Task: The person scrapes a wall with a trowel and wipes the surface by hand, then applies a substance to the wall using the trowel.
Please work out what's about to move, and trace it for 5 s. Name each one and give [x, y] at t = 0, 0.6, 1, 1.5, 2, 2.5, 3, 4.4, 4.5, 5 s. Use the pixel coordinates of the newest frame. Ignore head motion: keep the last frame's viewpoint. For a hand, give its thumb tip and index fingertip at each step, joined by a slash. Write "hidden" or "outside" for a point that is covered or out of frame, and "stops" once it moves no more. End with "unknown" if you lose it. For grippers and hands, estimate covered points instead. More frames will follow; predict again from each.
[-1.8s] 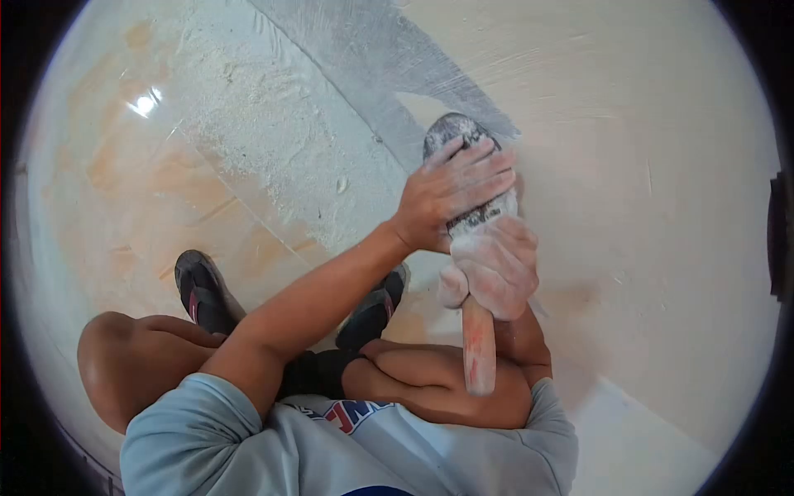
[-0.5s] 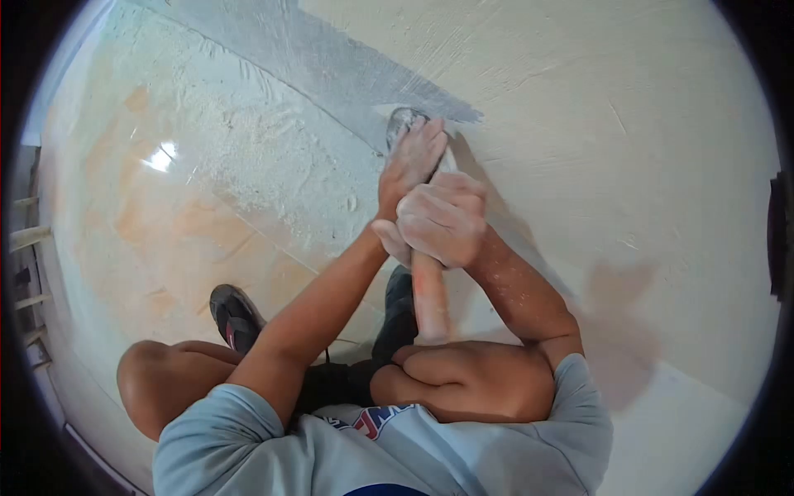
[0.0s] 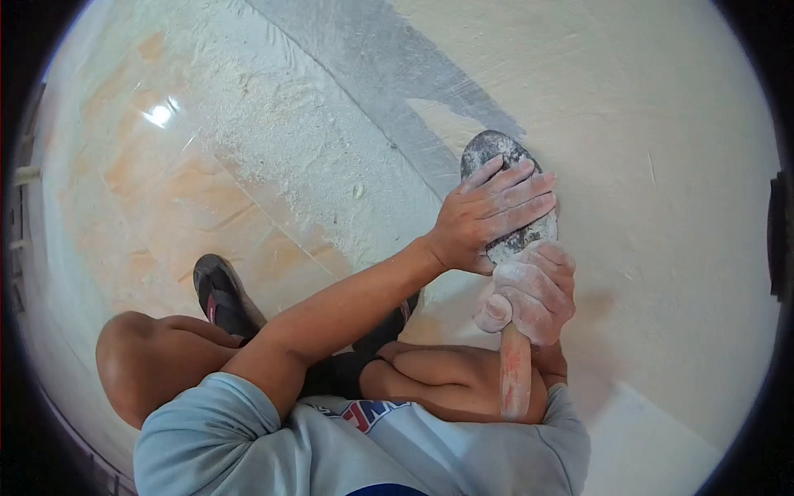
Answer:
metal trowel with wooden handle: [515, 244] [491, 223] [504, 231] [518, 241] [492, 215] [496, 234] [477, 204] [412, 220] [413, 220] [420, 207]
left hand: [521, 246]/[543, 195] [506, 228]/[524, 174] [506, 236]/[535, 182] [509, 245]/[545, 189] [507, 221]/[524, 165] [518, 243]/[538, 184] [478, 186]/[493, 147] [323, 178]/[323, 162] [325, 175]/[326, 160] [385, 152]/[411, 155]
right hand: [480, 287]/[497, 284] [469, 262]/[484, 268] [491, 271]/[499, 270] [491, 284]/[503, 283] [472, 253]/[491, 263] [438, 282]/[471, 293] [441, 237]/[469, 255] [390, 270]/[411, 258] [394, 271]/[414, 261] [403, 250]/[433, 247]

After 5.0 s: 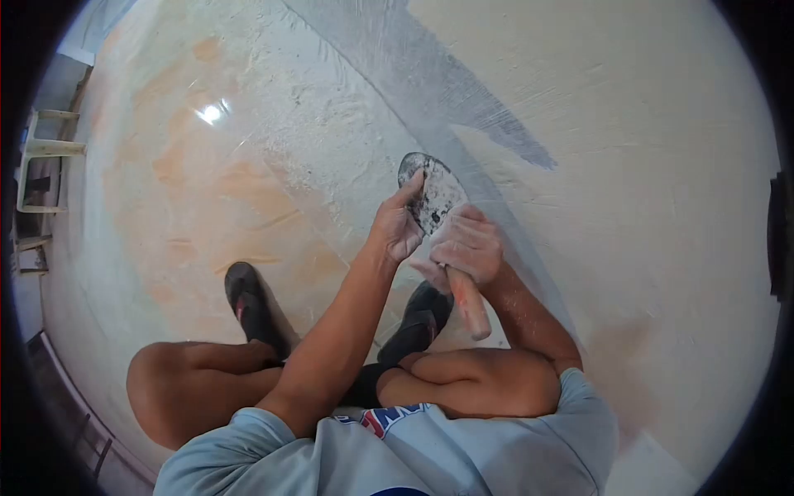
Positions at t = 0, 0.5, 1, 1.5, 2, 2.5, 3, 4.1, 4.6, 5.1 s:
metal trowel with wooden handle: [439, 223] [496, 247] [504, 244] [499, 243] [476, 224] [500, 239] [484, 229] [477, 232] [461, 219] [477, 231]
left hand: [415, 172]/[439, 177] [476, 174]/[491, 179] [497, 178]/[504, 175] [485, 168]/[499, 170] [481, 171]/[492, 172] [489, 173]/[497, 173] [485, 170]/[497, 173] [477, 168]/[495, 173] [462, 152]/[482, 183] [469, 158]/[495, 184]
right hand: [416, 257]/[442, 258] [525, 211]/[512, 194] [518, 209]/[517, 186] [510, 199]/[510, 168] [498, 194]/[479, 170] [513, 197]/[493, 175] [505, 199]/[488, 181] [494, 197]/[483, 178] [481, 194]/[471, 200] [495, 199]/[478, 203]

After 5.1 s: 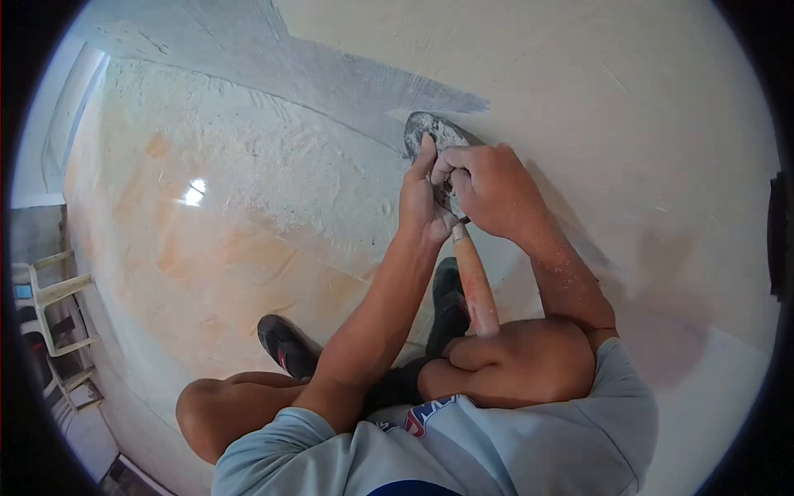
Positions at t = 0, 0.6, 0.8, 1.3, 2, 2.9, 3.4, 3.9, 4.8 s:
metal trowel with wooden handle: [452, 203] [436, 195] [436, 196] [463, 200] [455, 199] [449, 196] [454, 195] [449, 193] [434, 185]
left hand: [416, 138]/[452, 151] [408, 135]/[437, 151] [412, 132]/[439, 146] [426, 136]/[450, 138] [425, 135]/[448, 140] [420, 135]/[442, 142] [422, 132]/[444, 129] [418, 132]/[441, 127] [408, 131]/[433, 127]
right hand: [452, 167]/[439, 177] [442, 165]/[429, 171] [444, 167]/[431, 174] [458, 170]/[444, 172] [456, 169]/[440, 173] [444, 164]/[430, 162] [440, 159]/[436, 119] [436, 154]/[432, 120] [426, 150]/[426, 121]

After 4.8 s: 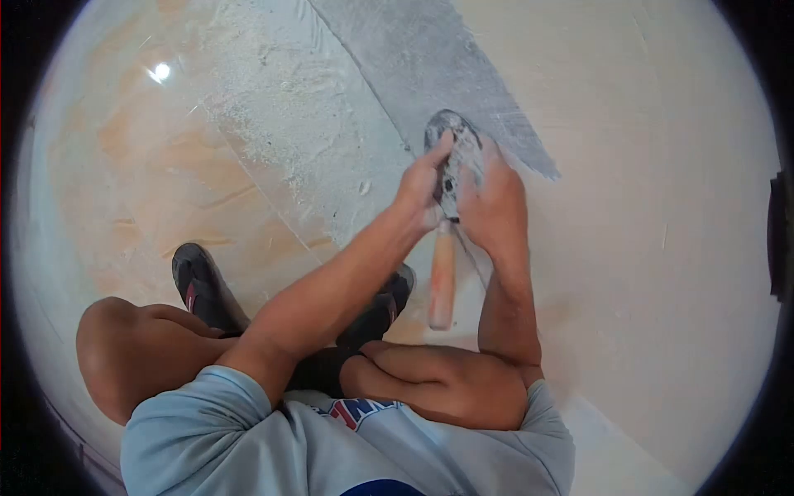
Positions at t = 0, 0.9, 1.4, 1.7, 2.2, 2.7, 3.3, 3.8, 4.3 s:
metal trowel with wooden handle: [450, 202] [461, 218] [460, 211] [438, 190] [453, 209] [434, 188] [425, 183] [432, 219] [429, 247]
left hand: [452, 137]/[475, 148] [466, 150]/[493, 162] [460, 143]/[485, 155] [443, 133]/[471, 143] [451, 138]/[477, 149] [440, 128]/[468, 140] [431, 126]/[457, 140] [430, 162]/[426, 164] [500, 165]/[456, 116]
right hand: [471, 171]/[481, 143] [482, 191]/[494, 165] [482, 183]/[488, 160] [462, 167]/[470, 146] [469, 171]/[478, 149] [459, 159]/[466, 137] [456, 161]/[461, 150] [444, 212]/[453, 193] [433, 241]/[433, 231]

